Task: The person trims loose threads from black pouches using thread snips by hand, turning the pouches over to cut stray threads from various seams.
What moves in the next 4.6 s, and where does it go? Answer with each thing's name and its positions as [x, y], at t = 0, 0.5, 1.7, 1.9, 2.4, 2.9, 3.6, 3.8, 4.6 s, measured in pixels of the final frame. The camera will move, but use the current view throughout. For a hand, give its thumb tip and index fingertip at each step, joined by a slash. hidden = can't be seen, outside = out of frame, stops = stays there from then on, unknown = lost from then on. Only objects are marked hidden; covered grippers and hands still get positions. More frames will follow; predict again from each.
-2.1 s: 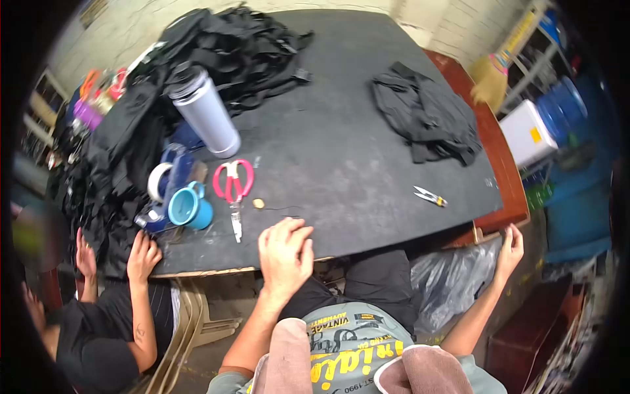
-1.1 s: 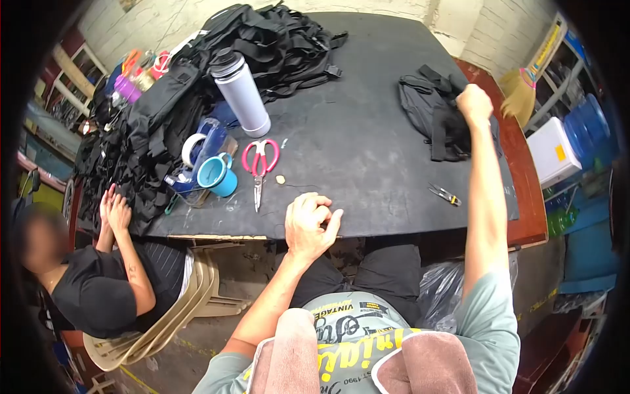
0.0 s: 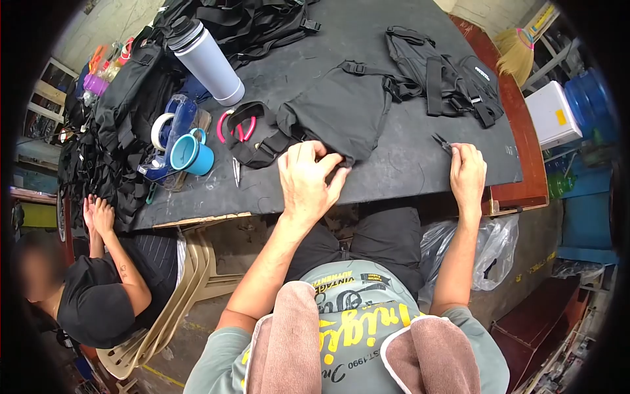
black pouch with straps: [338, 110] [324, 130] stops
yellow and black thread snips: [447, 147] [358, 125] [385, 204] [380, 206] [367, 216] [360, 212] [357, 209] [358, 211] [369, 204]
left hand: [346, 172]/[335, 156] [333, 191]/[326, 170] [338, 206]/[346, 187] [339, 204]/[343, 194] [330, 200]/[330, 196] [332, 197]/[332, 194] [336, 204]/[337, 192] [335, 203]/[336, 196] [314, 196]/[314, 189]
right hand: [452, 150]/[455, 142] [368, 114]/[355, 119] [381, 209]/[387, 198] [372, 210]/[382, 198] [355, 217]/[366, 209] [350, 213]/[361, 209] [348, 213]/[359, 208] [349, 213]/[360, 207] [354, 205]/[365, 195]

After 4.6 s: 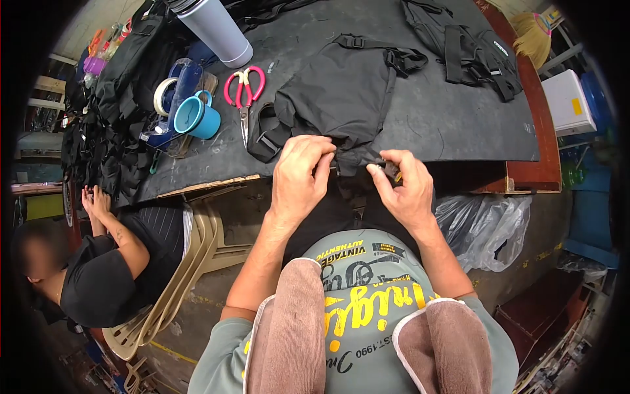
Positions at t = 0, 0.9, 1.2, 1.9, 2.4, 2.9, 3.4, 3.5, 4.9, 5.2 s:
yellow and black thread snips: [387, 167] [365, 170] [362, 172] [389, 155] [367, 161] [324, 164] [334, 158] [333, 156] [336, 144] [437, 144]
left hand: [328, 155]/[329, 148] [326, 156]/[330, 150] [327, 159]/[332, 152] [293, 145]/[290, 147] [270, 164]/[269, 159] [281, 168]/[280, 164] [285, 151]/[283, 142] [284, 153]/[284, 150] [220, 177]/[230, 178] [212, 181]/[198, 171]
right hand: [372, 167]/[384, 156] [352, 171]/[366, 163] [349, 169]/[359, 163] [356, 154]/[379, 124] [336, 158]/[349, 147] [314, 165]/[327, 162] [319, 161]/[330, 152] [318, 161]/[331, 151] [322, 151]/[331, 135] [423, 139]/[431, 125]

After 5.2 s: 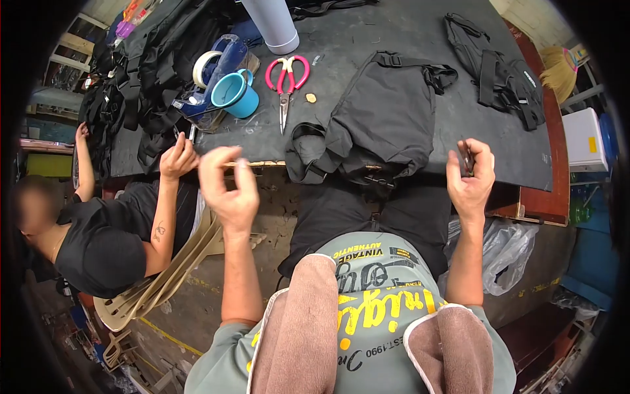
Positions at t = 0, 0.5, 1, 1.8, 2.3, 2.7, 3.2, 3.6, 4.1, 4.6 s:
black pouch with straps: [386, 110] [392, 116] [302, 24] [370, 102] [400, 89] stops
yellow and black thread snips: [467, 160] [423, 188] [434, 171] [449, 145] [432, 190] [436, 190] [438, 184] [433, 185] stops
left hand: [246, 158]/[235, 146] [287, 177]/[295, 155] [445, 61]/[503, 47] [409, 186]/[412, 158] [394, 148]/[418, 146] [412, 181]/[413, 168] [416, 176]/[415, 171] [416, 176]/[415, 172] [417, 177]/[416, 172] [395, 161]/[398, 154]
right hand: [454, 153]/[463, 141] [400, 189]/[417, 172] [441, 160]/[442, 159] [437, 136]/[443, 137] [417, 186]/[422, 174] [428, 189]/[437, 180] [429, 184]/[441, 175] [424, 185]/[434, 177] [422, 182]/[433, 178] [424, 181]/[433, 183]

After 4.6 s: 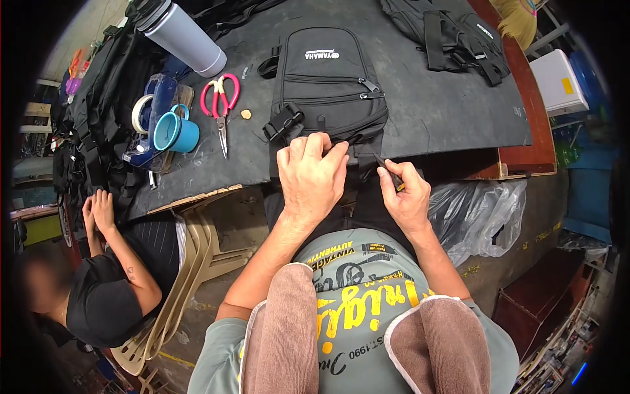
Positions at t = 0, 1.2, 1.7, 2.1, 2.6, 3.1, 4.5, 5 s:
black pouch with straps: [327, 84] [327, 84] [328, 83] [328, 80] [343, 75] [339, 71] [341, 76] [340, 77]
yellow and black thread snips: [391, 174] [379, 175] [367, 136] [372, 120] [392, 113] [386, 99] [321, 171] [351, 182]
left hand: [341, 159]/[341, 151] [351, 165]/[352, 162] [292, 163]/[266, 131] [231, 212]/[236, 205] [292, 163]/[282, 142] [290, 158]/[286, 150] [289, 159]/[288, 156] [304, 181]/[294, 163]
right hand: [380, 170]/[390, 170] [369, 171]/[379, 169] [353, 140]/[359, 117] [359, 122]/[368, 114] [377, 117]/[389, 112] [370, 102]/[385, 88] [309, 172]/[317, 167] [333, 189]/[332, 179]

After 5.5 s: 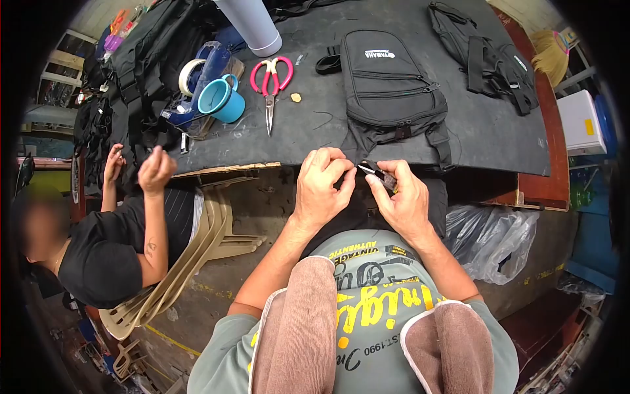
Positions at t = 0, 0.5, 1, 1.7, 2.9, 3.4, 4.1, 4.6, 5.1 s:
black pouch with straps: [390, 82] [388, 82] [389, 83] [389, 83] [450, 103] hidden outside outside outside
yellow and black thread snips: [380, 176] [377, 180] [372, 180] [482, 143] hidden [484, 145] stops
left hand: [350, 172]/[347, 167] [346, 170]/[341, 167] [347, 171]/[343, 167] [312, 180]/[311, 181] [314, 166]/[308, 152] [314, 130]/[311, 126] [313, 129]/[305, 126] [317, 133]/[306, 138] [320, 132]/[305, 146]
right hand: [370, 178]/[383, 167] [365, 182]/[379, 171] [362, 181]/[372, 175] [477, 138]/[487, 132] [505, 147]/[510, 119] unknown

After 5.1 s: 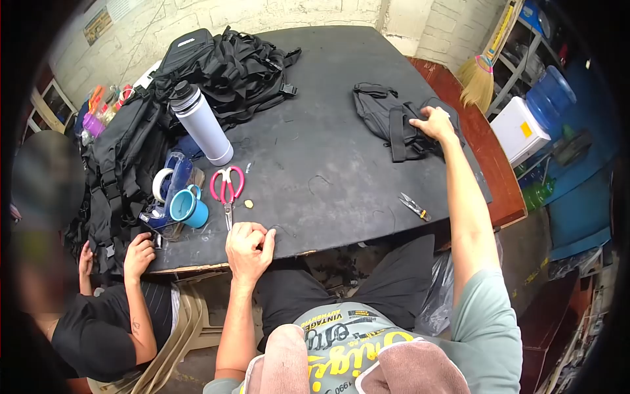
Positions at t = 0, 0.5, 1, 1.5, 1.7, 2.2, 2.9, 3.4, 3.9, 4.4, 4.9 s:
black pouch with straps: [391, 120] [332, 157] [287, 181] [288, 185] [287, 184] [286, 186] [287, 186] [287, 188] [287, 189] [287, 191] [288, 196]
yellow and black thread snips: [414, 207] [413, 207] [412, 207] [372, 212] [354, 220] [355, 223] [350, 236] [351, 241] [342, 249] [340, 249] [350, 243]
left hand: [271, 232]/[261, 246] [284, 210]/[275, 194] [315, 206]/[313, 195] [333, 230]/[328, 209] [330, 232]/[324, 208] [329, 227]/[327, 217] [326, 221]/[321, 222] [318, 224]/[317, 221] [313, 237]/[314, 233] [295, 219]/[298, 217] [262, 200]/[248, 176]
right hand: [410, 123]/[422, 116] [346, 135]/[352, 134] [411, 210]/[415, 198] [361, 218]/[362, 210] [340, 225]/[342, 218] [341, 223]/[344, 222] [341, 236]/[348, 228] [342, 240]/[347, 235] [335, 250]/[340, 243] [333, 250]/[337, 244] [330, 244]/[342, 226]

